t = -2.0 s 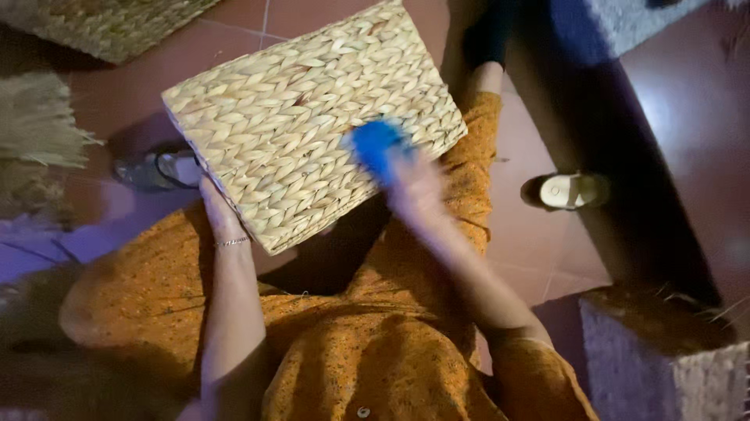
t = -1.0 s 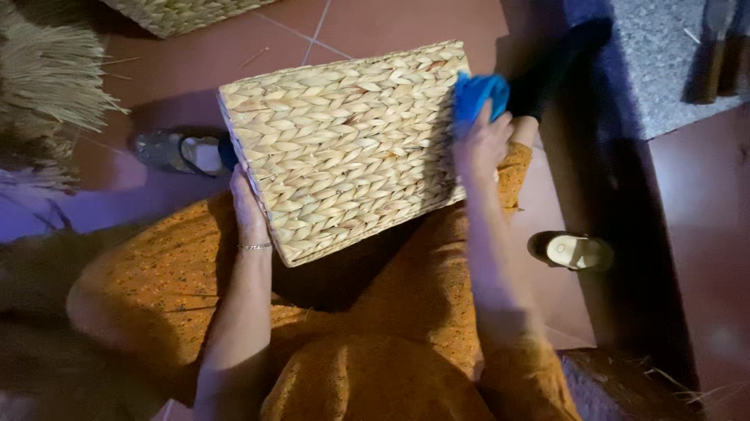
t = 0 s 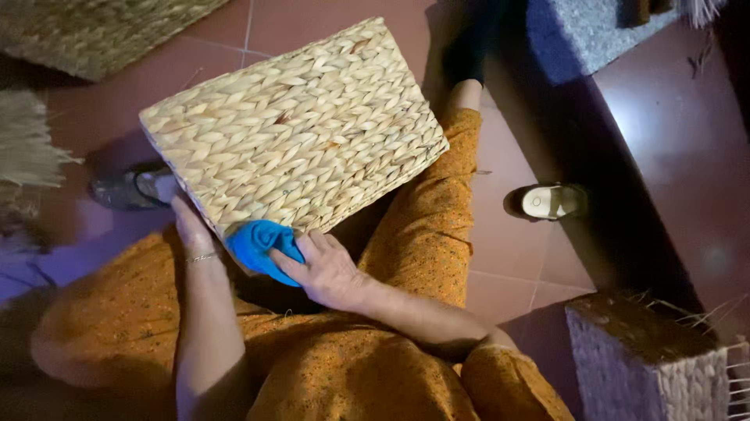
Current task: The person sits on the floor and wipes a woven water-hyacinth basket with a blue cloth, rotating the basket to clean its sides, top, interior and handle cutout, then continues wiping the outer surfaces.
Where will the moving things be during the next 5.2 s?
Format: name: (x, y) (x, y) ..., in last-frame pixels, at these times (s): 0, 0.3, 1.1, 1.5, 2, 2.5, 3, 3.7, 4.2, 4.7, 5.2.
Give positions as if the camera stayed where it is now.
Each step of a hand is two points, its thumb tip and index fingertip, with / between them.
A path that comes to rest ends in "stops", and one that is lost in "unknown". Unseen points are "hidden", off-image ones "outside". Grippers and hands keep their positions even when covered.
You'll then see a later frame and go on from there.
rectangular woven water-hyacinth basket: (298, 140) (293, 143) (313, 124) (372, 154) (453, 198) (406, 164) (415, 170) (406, 156) (404, 168) (399, 180) (404, 187)
blue cloth: (265, 249) (408, 115) (464, 122) (526, 183) (573, 195) (631, 210) (287, 261) (284, 262) (564, 153) (576, 185) (327, 284)
left hand: (172, 177)/(198, 157) (169, 171)/(192, 154) (134, 161)/(153, 130) (87, 213)/(136, 134) (239, 144)/(278, 116) (194, 109)/(252, 100) (222, 101)/(251, 108) (224, 100)/(247, 110) (241, 97)/(251, 119) (240, 117)/(249, 137) (242, 156)/(248, 168)
right hand: (300, 248)/(289, 239) (409, 126)/(416, 114) (469, 103)/(457, 96) (552, 149)/(538, 126) (585, 202)/(582, 173) (626, 211)/(641, 196) (350, 266)/(324, 253) (334, 266)/(323, 263) (513, 188)/(532, 167) (532, 204)/(569, 187) (353, 291)/(357, 291)

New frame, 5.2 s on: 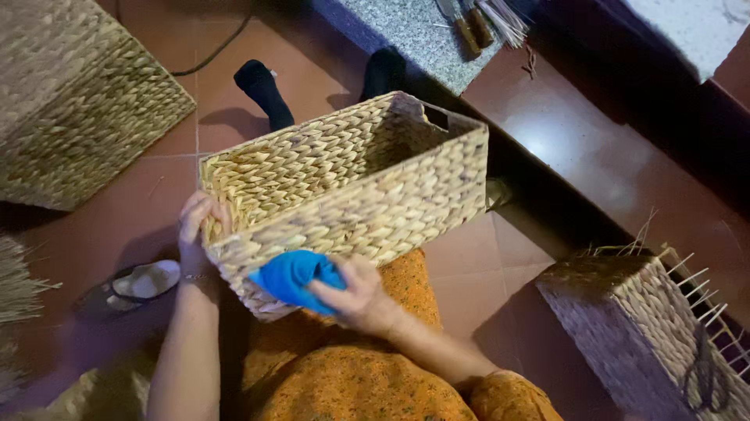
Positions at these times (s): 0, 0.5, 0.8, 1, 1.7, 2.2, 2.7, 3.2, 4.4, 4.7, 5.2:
rectangular woven water-hyacinth basket: (347, 199) (333, 198) (338, 191) (337, 192) (342, 193) (351, 212) (358, 215) (354, 219) (349, 218) (358, 230) (348, 247)
blue cloth: (298, 281) (478, 183) (290, 302) (380, 211) (318, 295) (514, 180) (264, 151) (496, 78) (423, 98) (418, 120) (499, 118)
left hand: (207, 205)/(214, 216) (240, 228)/(232, 214) (242, 231)/(207, 200) (246, 251)/(218, 201) (237, 268)/(199, 211) (253, 290)/(232, 252) (257, 277)/(241, 253) (257, 279)/(246, 254) (216, 172)/(178, 125) (306, 209)/(262, 178) (283, 221)/(250, 195)
right hand: (322, 282)/(325, 279) (459, 205)/(470, 190) (326, 314)/(313, 304) (394, 233)/(388, 224) (350, 314)/(329, 298) (502, 200)/(523, 176) (302, 178)/(270, 157) (484, 101)/(496, 76) (431, 127)/(442, 87) (418, 154)/(417, 122) (494, 146)/(506, 121)

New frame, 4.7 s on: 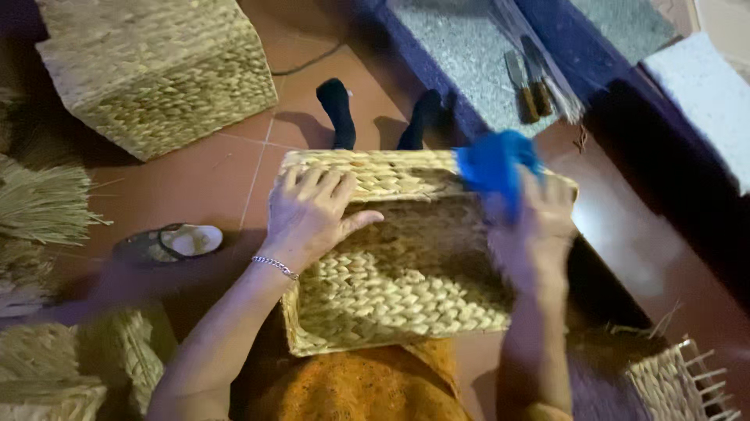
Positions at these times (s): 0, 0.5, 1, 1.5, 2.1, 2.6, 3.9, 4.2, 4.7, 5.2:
rectangular woven water-hyacinth basket: (416, 248) (405, 261) (393, 259) (385, 245) (397, 247) (396, 240) (396, 223) (413, 218) stops
blue cloth: (499, 167) (566, 184) (373, 183) (535, 290) (556, 177) (544, 272) (452, 297) (414, 296) (411, 295) (312, 320)
left hand: (376, 217)/(345, 181) (357, 221)/(335, 192) (322, 201)/(313, 183) (331, 179)/(313, 169) (334, 185)/(320, 178) (340, 181)/(323, 171) (334, 147)/(318, 150) (360, 142)/(338, 146) (364, 146)/(340, 151) (354, 148)/(343, 122)
right hand: (490, 196)/(499, 168) (555, 207)/(571, 188) (404, 207)/(392, 188) (517, 302)/(541, 289) (537, 202)/(575, 184) (523, 284)/(547, 270) (465, 328)/(453, 303) (437, 322)/(419, 302) (435, 317)/(421, 300) (365, 323)/(337, 318)

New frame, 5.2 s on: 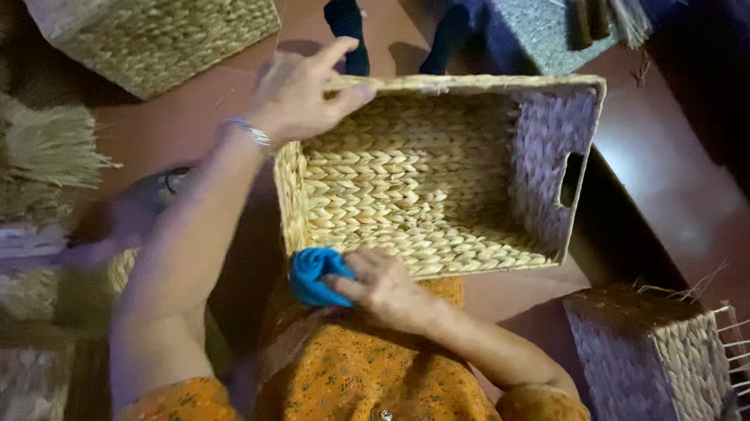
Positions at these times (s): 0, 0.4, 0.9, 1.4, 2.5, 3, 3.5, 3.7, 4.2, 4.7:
rectangular woven water-hyacinth basket: (434, 175) (440, 184) (444, 181) (425, 185) (408, 198) (418, 130) (427, 148) (428, 147) (423, 133) (421, 140)
blue cloth: (321, 277) (400, 261) (265, 141) (483, 73) (615, 96) (613, 145) (495, 94) (309, 138) (607, 105) (425, 80)
left hand: (362, 86)/(349, 52) (282, 69)/(338, 95) (232, 29)/(341, 87) (286, 86)/(323, 97) (262, 119)/(259, 82) (279, 146)/(254, 71) (307, 192)/(264, 112) (299, 183)/(249, 102) (312, 162)/(266, 81) (301, 170)/(256, 92)
right hand: (377, 281)/(347, 276) (413, 283)/(404, 265) (293, 165)/(260, 148) (487, 105)/(503, 80) (629, 101)/(635, 83) (616, 146)/(621, 126) (496, 136)/(504, 110) (363, 175)/(341, 136) (581, 134)/(602, 109) (450, 108)/(450, 103)

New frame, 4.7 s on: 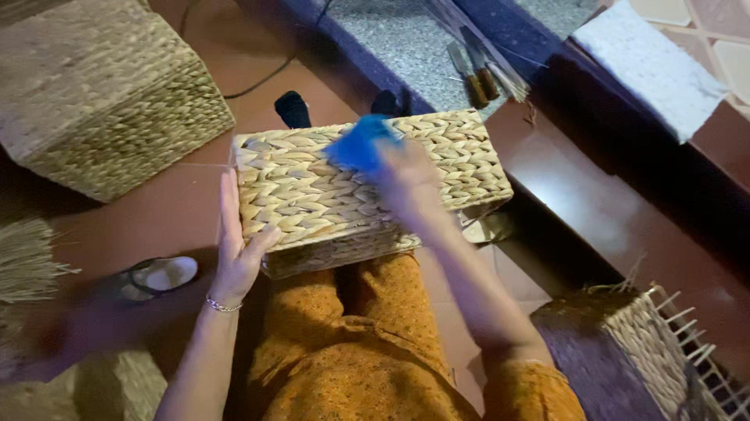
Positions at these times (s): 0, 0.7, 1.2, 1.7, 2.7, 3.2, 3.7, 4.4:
rectangular woven water-hyacinth basket: (369, 189) (372, 194) (363, 194) (339, 197) (351, 200) (365, 196) (358, 201) (351, 218)
blue cloth: (363, 145) (264, 185) (391, 148) (470, 151) (470, 146) (414, 126) (507, 170) (497, 228)
left hand: (272, 230)/(228, 172) (268, 246)/(209, 189) (279, 240)/(225, 181) (264, 244)/(230, 184) (267, 254)/(238, 198) (276, 249)/(242, 192) (228, 217)/(208, 188) (252, 282)/(221, 248)
right hand: (387, 162)/(386, 159) (307, 201)/(291, 179) (389, 179)/(387, 158) (465, 177)/(470, 157) (454, 177)/(458, 156) (426, 149)/(420, 137) (502, 177)/(505, 162) (496, 228)/(496, 214)

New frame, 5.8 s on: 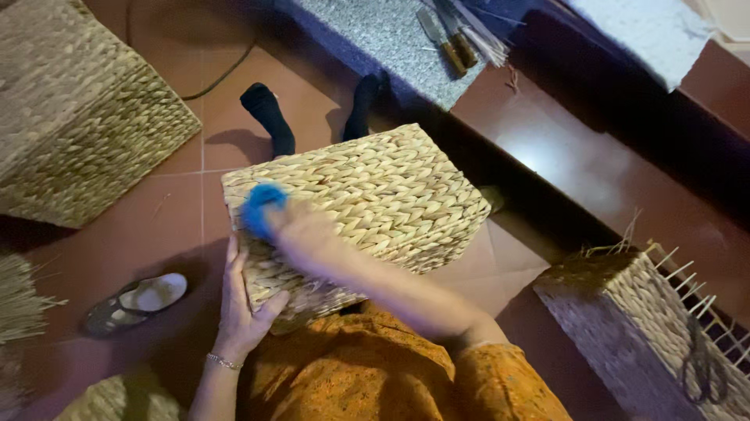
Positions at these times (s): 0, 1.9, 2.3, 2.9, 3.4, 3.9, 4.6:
rectangular woven water-hyacinth basket: (354, 222) (320, 218) (327, 230) (335, 207) (345, 210) (340, 214) (349, 202)
blue cloth: (265, 210) (444, 168) (457, 168) (476, 197) (399, 137) (394, 127) (321, 159)
left hand: (289, 291)/(248, 243) (246, 196)/(226, 188) (233, 184)/(218, 178) (246, 226)/(194, 194) (279, 245)/(233, 209) (282, 251)/(239, 218) (279, 249)/(232, 214)
right hand: (297, 220)/(293, 209) (430, 190)/(450, 178) (450, 173)/(449, 170) (469, 191)/(471, 178) (406, 164)/(402, 134) (410, 145)/(397, 133) (353, 182)/(331, 169)

